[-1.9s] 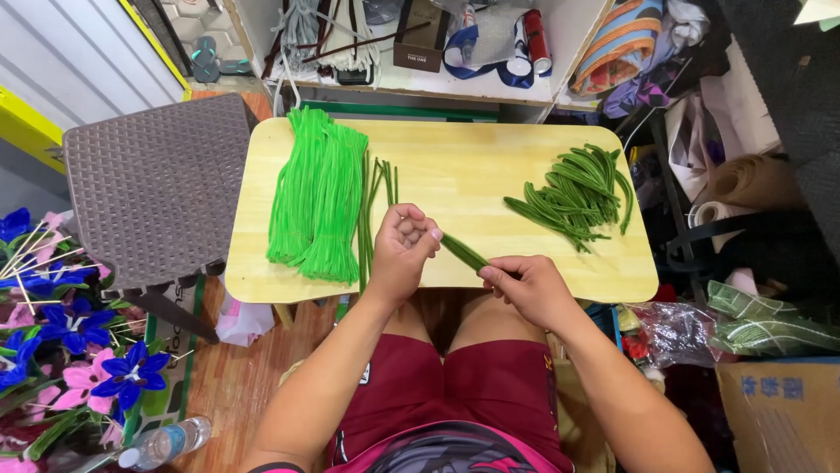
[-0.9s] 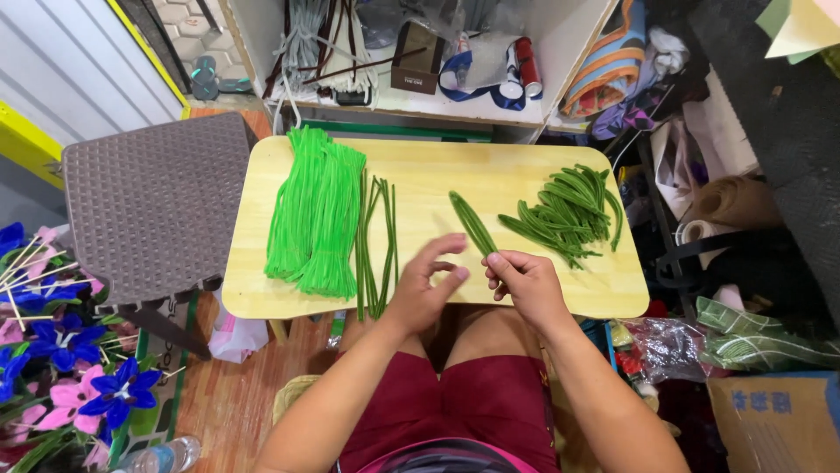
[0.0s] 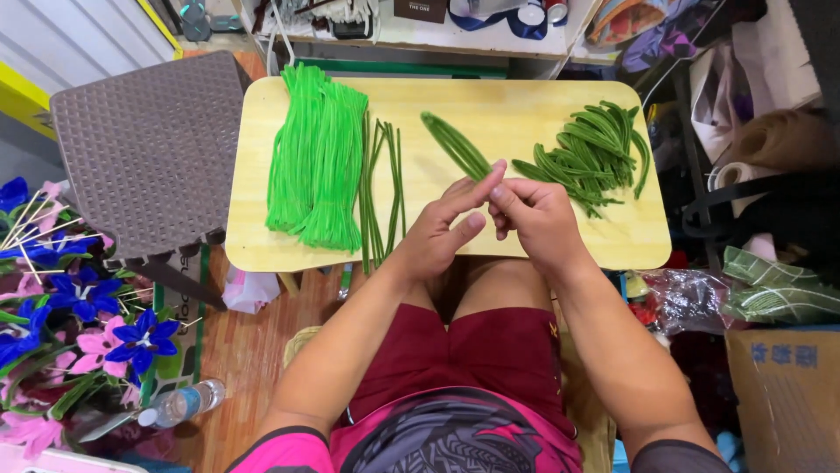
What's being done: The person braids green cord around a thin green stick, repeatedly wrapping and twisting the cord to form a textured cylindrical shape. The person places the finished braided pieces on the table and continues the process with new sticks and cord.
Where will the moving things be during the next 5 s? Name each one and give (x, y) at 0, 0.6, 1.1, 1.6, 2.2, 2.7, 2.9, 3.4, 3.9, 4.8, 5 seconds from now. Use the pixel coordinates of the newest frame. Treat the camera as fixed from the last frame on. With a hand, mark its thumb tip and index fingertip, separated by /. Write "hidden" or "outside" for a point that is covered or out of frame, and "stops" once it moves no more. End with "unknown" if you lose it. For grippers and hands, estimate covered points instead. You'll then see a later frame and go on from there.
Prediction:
dark green pipe-cleaner leaf: (458, 147) (442, 142) (447, 150) (445, 162) (460, 180) (473, 196) (476, 198) (468, 176) (463, 178) hidden hidden
left hand: (486, 215)/(501, 169) (457, 194)/(491, 146) (471, 197)/(493, 149) (465, 201)/(492, 157) (475, 213)/(471, 212) (466, 194)/(460, 202) (466, 196)/(460, 201) (465, 175)/(463, 179) (462, 174)/(469, 182) (470, 208)/(466, 217) (471, 214)/(468, 219)
right hand: (493, 186)/(487, 203) (491, 178)/(502, 160) (495, 177)/(506, 156) (496, 177)/(499, 171) (480, 208)/(482, 210) (497, 196)/(498, 196) (497, 196)/(501, 198) (474, 199)/(476, 206) (479, 189)/(478, 188) (479, 199)/(482, 205) (479, 203)/(482, 207)

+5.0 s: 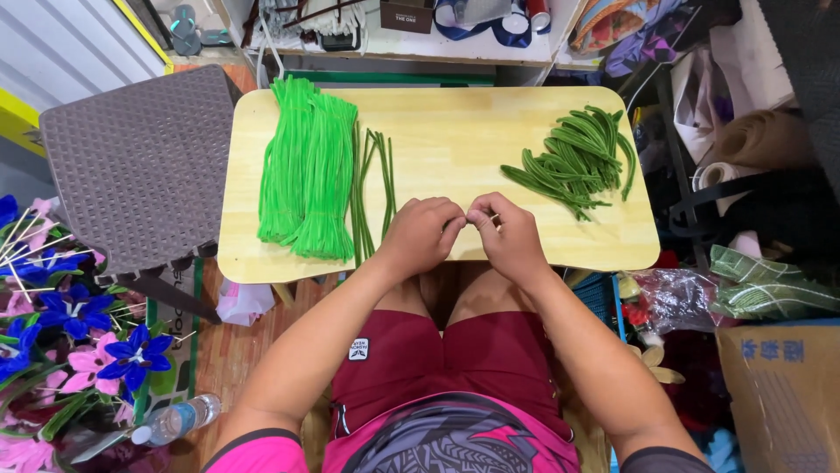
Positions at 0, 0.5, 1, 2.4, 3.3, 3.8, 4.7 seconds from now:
dark green pipe-cleaner leaf: hidden hidden hidden (444, 172) (507, 192) (533, 165) (533, 165)
left hand: (462, 221)/(459, 226) (464, 220)/(463, 227) (466, 231)/(462, 236) (478, 200)/(482, 190) (346, 172)/(351, 164) (378, 188)/(377, 180) (399, 216)/(397, 196)
right hand: (469, 210)/(473, 214) (472, 215)/(476, 219) (473, 226)/(473, 232) (481, 204)/(469, 223) (530, 223)/(524, 230) (489, 212)/(509, 201) (422, 197)/(422, 188)

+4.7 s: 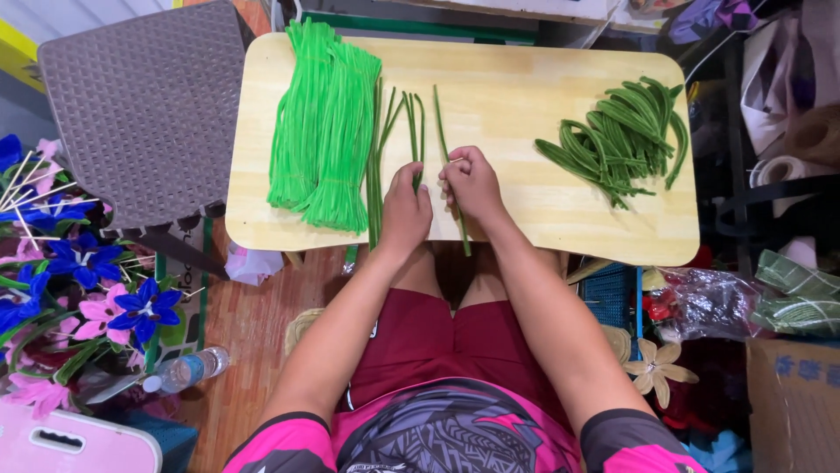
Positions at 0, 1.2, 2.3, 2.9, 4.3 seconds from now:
dark green pipe cleaner: (450, 173) (500, 255) (477, 229) (462, 231) (419, 187)
dark green pipe cleaner: (421, 138) (421, 138) (421, 138) (421, 138) (450, 161)
left hand: (422, 187)/(422, 166) (456, 146)/(465, 124) (424, 144)/(422, 178) (403, 143)/(401, 176) (411, 161)/(415, 161)
right hand: (448, 169)/(449, 159) (477, 197)/(464, 221) (472, 217)/(463, 210) (460, 226)/(459, 215) (440, 191)/(426, 193)

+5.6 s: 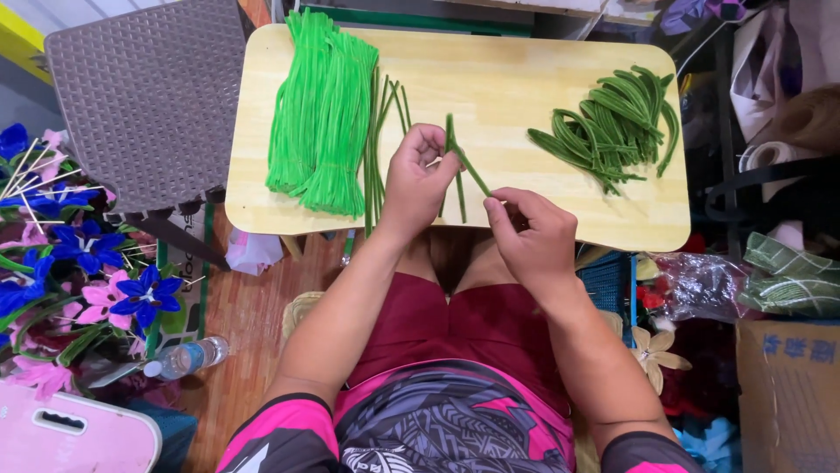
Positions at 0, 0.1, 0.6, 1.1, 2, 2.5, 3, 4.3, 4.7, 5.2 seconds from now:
dark green pipe cleaner: (454, 164) (460, 165) (436, 116) (428, 129) (387, 92) (386, 94) hidden hidden hidden hidden
dark green pipe cleaner: (472, 172) (474, 173) (469, 186) (461, 190) (437, 182) (441, 174) (511, 235) (536, 185) (561, 202) (557, 201)
left hand: (457, 153)/(447, 144) (462, 160)/(454, 154) (440, 157)/(445, 135) (449, 162)/(451, 182) (414, 110)/(418, 128) (414, 116)/(424, 137) (489, 184)/(473, 198) (516, 212)/(525, 207) (527, 232)/(535, 211) (522, 222)/(530, 209)
right hand: (492, 197)/(492, 196) (492, 197)/(492, 195) (474, 220)/(501, 178) (601, 226)/(597, 211) (443, 265)/(446, 248) (498, 278)/(468, 250) (561, 165)/(570, 150) (600, 142)/(578, 139) (688, 169)/(675, 155) (693, 158)/(672, 161)

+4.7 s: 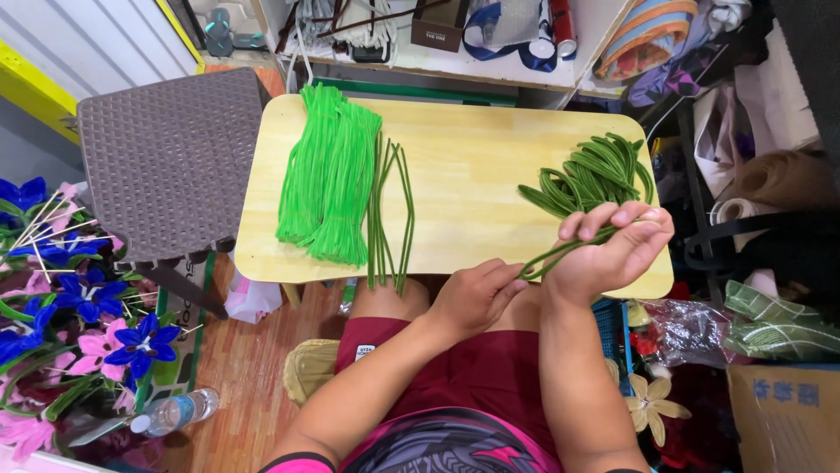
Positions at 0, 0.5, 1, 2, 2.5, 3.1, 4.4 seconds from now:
dark green pipe cleaner: hidden hidden hidden (449, 342) (446, 332) (455, 291) (463, 304)
dark green pipe cleaner: (551, 256) (547, 255) (509, 235) (497, 303) (502, 289) (504, 275) (481, 263)
left hand: (521, 283)/(528, 263) (517, 273)/(524, 261) (483, 251)/(486, 256) (480, 318)/(483, 305) (487, 308)/(487, 299) (495, 281)/(503, 274) (479, 269)/(475, 259)
right hand: (659, 228)/(647, 215) (664, 218)/(646, 220) (530, 235)/(542, 214) (501, 298)/(495, 300) (503, 293)/(493, 289) (505, 276)/(502, 279) (498, 272)/(500, 280)

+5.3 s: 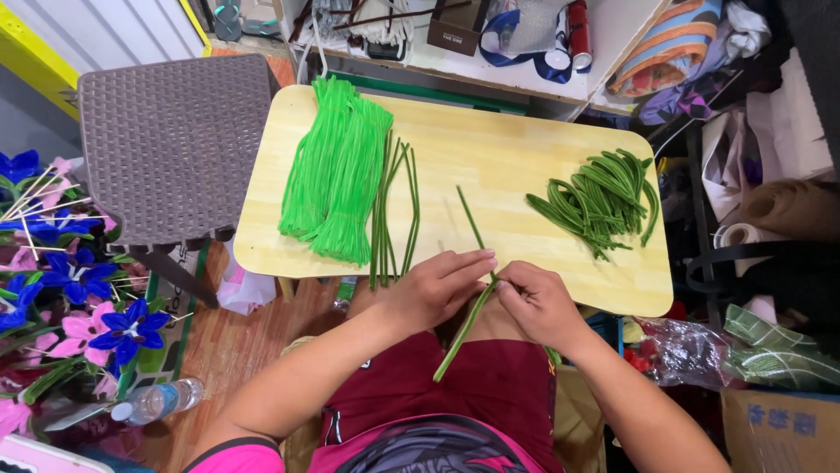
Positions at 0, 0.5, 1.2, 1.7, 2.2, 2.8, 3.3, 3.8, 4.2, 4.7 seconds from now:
dark green pipe cleaner: (463, 335) (496, 286) (500, 316) (505, 270) (501, 267) (498, 288) (488, 273) (492, 252) (497, 253) (489, 226)
dark green pipe cleaner: (480, 243) (505, 287) (510, 240) (493, 216) (487, 223) (467, 268) (474, 260) (479, 224) (482, 232) (486, 248)
left hand: (488, 281)/(498, 263) (487, 276)/(491, 274) (485, 268)/(484, 268) (483, 207)/(489, 214) (481, 217)/(485, 215) (472, 229)/(480, 233) (469, 220)/(475, 225) (469, 207)/(472, 209) (477, 217)/(478, 212) (462, 197)/(465, 196)
right hand: (501, 282)/(497, 292) (495, 281)/(489, 290) (502, 254)/(489, 256) (493, 221)/(495, 215) (491, 216)/(491, 215) (485, 245)/(481, 238) (477, 240)/(474, 230) (481, 228)/(475, 228) (486, 237)/(478, 243) (502, 245)/(496, 238)

